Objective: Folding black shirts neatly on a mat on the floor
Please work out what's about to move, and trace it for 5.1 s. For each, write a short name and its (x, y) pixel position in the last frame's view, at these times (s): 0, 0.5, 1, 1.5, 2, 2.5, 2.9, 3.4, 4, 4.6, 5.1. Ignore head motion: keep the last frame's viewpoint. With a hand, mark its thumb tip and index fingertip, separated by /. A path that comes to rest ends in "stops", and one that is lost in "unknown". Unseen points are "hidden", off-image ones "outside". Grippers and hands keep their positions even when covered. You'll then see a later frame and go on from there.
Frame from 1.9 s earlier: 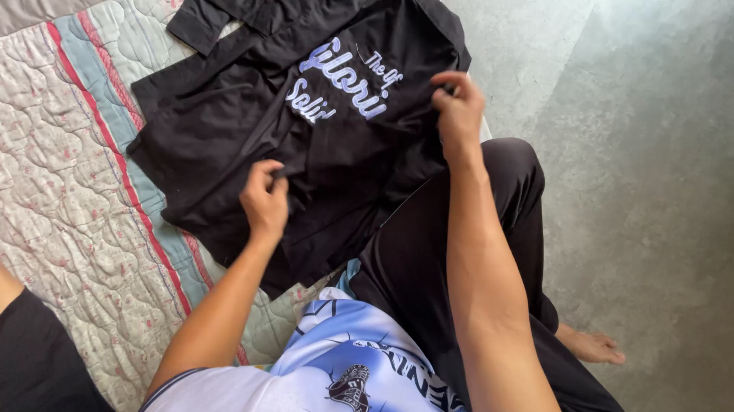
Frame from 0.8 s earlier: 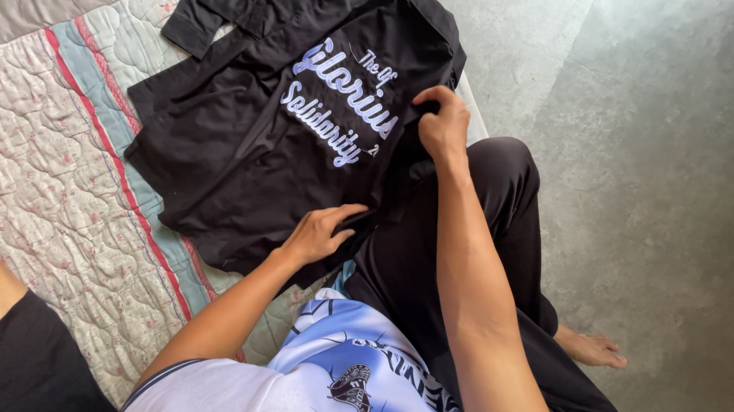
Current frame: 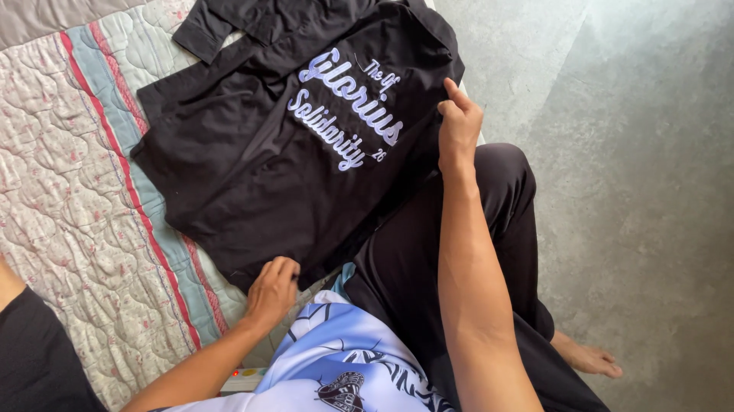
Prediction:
black shirt with white lettering: (312, 140) (319, 134) (405, 91) (527, 106) (448, 62) (261, 2) (249, 1) outside outside outside outside
left hand: (293, 280)/(296, 274) (314, 237)/(297, 223) (367, 165)/(354, 160) (454, 121)/(443, 102) (299, 48)/(313, 58) (127, 47)/(130, 23) (108, 32)/outside (102, 53)/outside (127, 34)/outside (127, 54)/(152, 33) (124, 8)/(123, 3)
right hand: (442, 106)/(447, 77) (479, 106)/(474, 62) (594, 126)/(609, 90) (655, 202)/(676, 181) (540, 190)/(555, 177) (322, 95)/(346, 63) (292, 75)/(335, 64) (241, 99)/(280, 54) (291, 56)/(336, 36) (327, 97)/(358, 105) (343, 112)/(361, 93)

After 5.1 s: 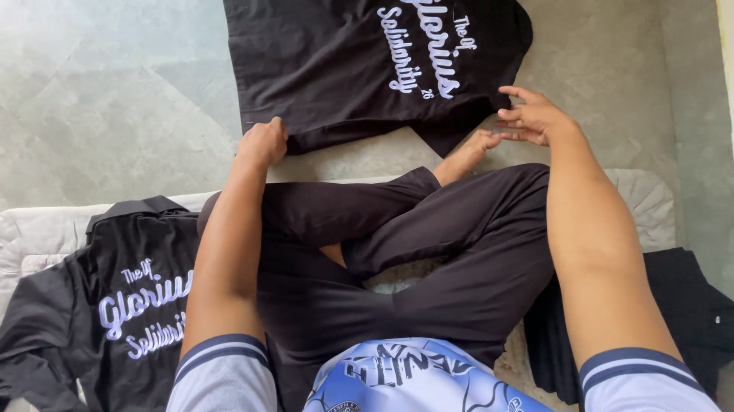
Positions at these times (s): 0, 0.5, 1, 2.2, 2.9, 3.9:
left hand: (283, 137)/(277, 134) (276, 137)/(273, 127) (255, 130)/(251, 133) (242, 144)/(240, 137) (234, 119)/(232, 113) (248, 119)/(232, 114)
right hand: (499, 114)/(502, 89) (492, 107)/(506, 71) (519, 97)/(502, 71) (500, 110)/(490, 102) (508, 70)/(494, 62) (490, 73)/(498, 56)

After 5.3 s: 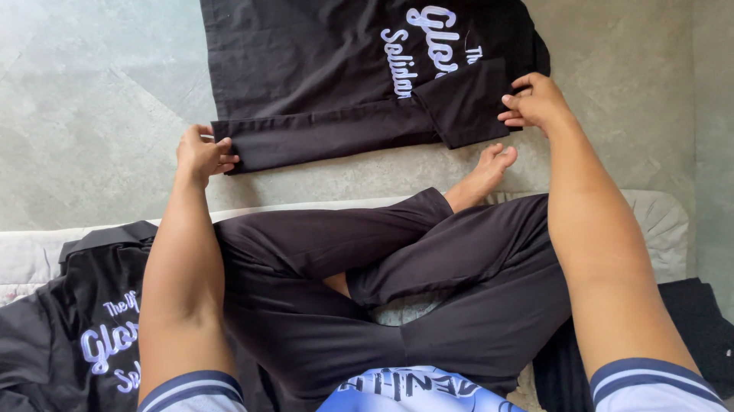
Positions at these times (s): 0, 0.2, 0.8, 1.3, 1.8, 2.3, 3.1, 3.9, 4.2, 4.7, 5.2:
left hand: (228, 141)/(215, 134) (229, 155)/(213, 144) (232, 163)/(210, 155) (417, 180)/(414, 136) (449, 181)/(436, 132) (326, 153)/(276, 126) (241, 138)/(216, 126) (204, 140)/(209, 128) (215, 132)/(217, 126) (216, 126)/(217, 117) (220, 124)/(217, 116)
right hand: (504, 98)/(512, 88) (512, 102)/(519, 91) (512, 116)/(516, 109) (505, 107)/(511, 91) (490, 116)/(490, 97) (486, 121)/(489, 99) (487, 121)/(483, 98) (497, 112)/(489, 98) (499, 117)/(494, 99) (502, 123)/(499, 107) (503, 124)/(502, 108)

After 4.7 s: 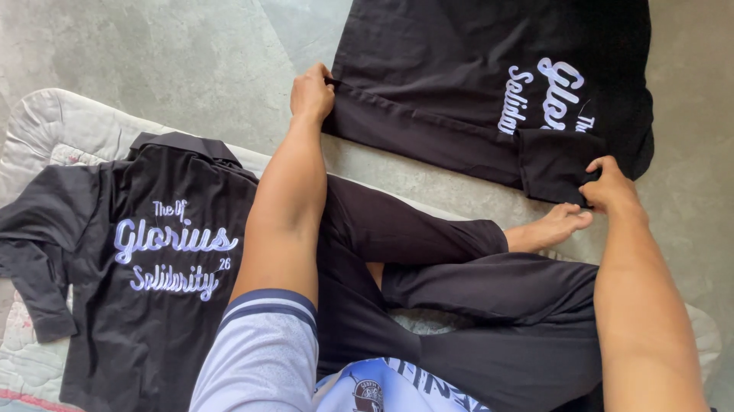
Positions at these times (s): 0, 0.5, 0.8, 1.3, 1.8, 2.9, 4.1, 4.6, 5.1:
black shirt with white lettering: (487, 89) (488, 91) (493, 92) (491, 94) (488, 99) (470, 96) stops
left hand: (325, 87)/(329, 80) (330, 87)/(332, 79) (359, 86)/(344, 72) (363, 140)/(350, 96) (319, 131)/(327, 114) (503, 168)/(509, 153) (508, 165)/(510, 143) (514, 190)/(527, 152) (512, 182)/(520, 148)
right hand: (586, 190)/(589, 174) (587, 192)/(592, 177) (585, 190)/(592, 175) (579, 190)/(594, 177) (574, 195)/(587, 180) (589, 172)/(578, 162) (583, 163)/(574, 157) (550, 165)/(557, 145) (523, 167)/(544, 135)

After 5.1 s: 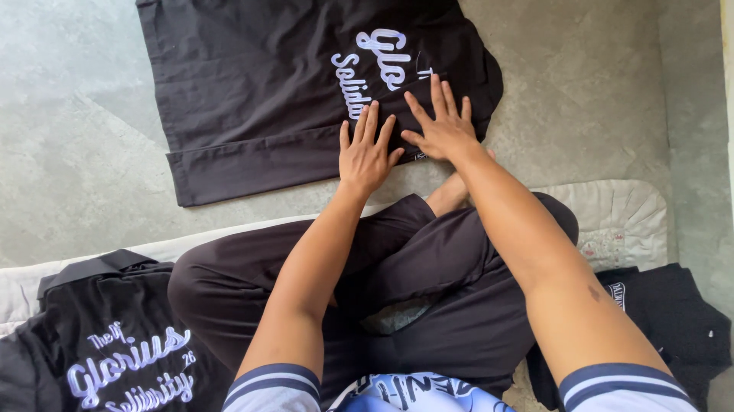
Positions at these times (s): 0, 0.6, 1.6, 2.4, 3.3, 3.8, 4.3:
black shirt with white lettering: (321, 94) (321, 94) (321, 123) (322, 113) (337, 95) (341, 97) (344, 100)
left hand: (402, 149)/(392, 116) (360, 149)/(341, 110) (242, 200)/(246, 151) (259, 178)/(194, 133) (224, 80)/(199, 67) (172, 36)/(169, 34) (157, 26)/(156, 24)
right hand: (403, 132)/(408, 92) (399, 143)/(413, 93) (409, 168)/(416, 120) (428, 124)/(438, 92) (464, 30)/(460, 17) outside unknown

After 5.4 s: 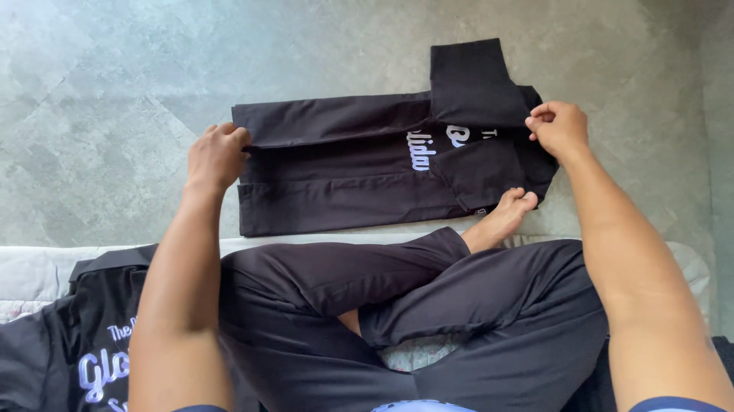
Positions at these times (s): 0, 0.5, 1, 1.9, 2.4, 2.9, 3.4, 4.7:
left hand: (248, 157)/(243, 145) (245, 153)/(227, 128) (366, 136)/(365, 119) (438, 131)/(435, 131) (445, 135)/(437, 110) (458, 139)/(444, 95) (452, 137)/(443, 99) (444, 127)/(440, 132)
right hand: (529, 119)/(531, 114) (524, 121)/(528, 115) (528, 105)/(533, 95) (519, 133)/(521, 146) (519, 136)/(526, 134) (519, 119)/(521, 101) (477, 120)/(487, 84) (511, 133)/(529, 112)

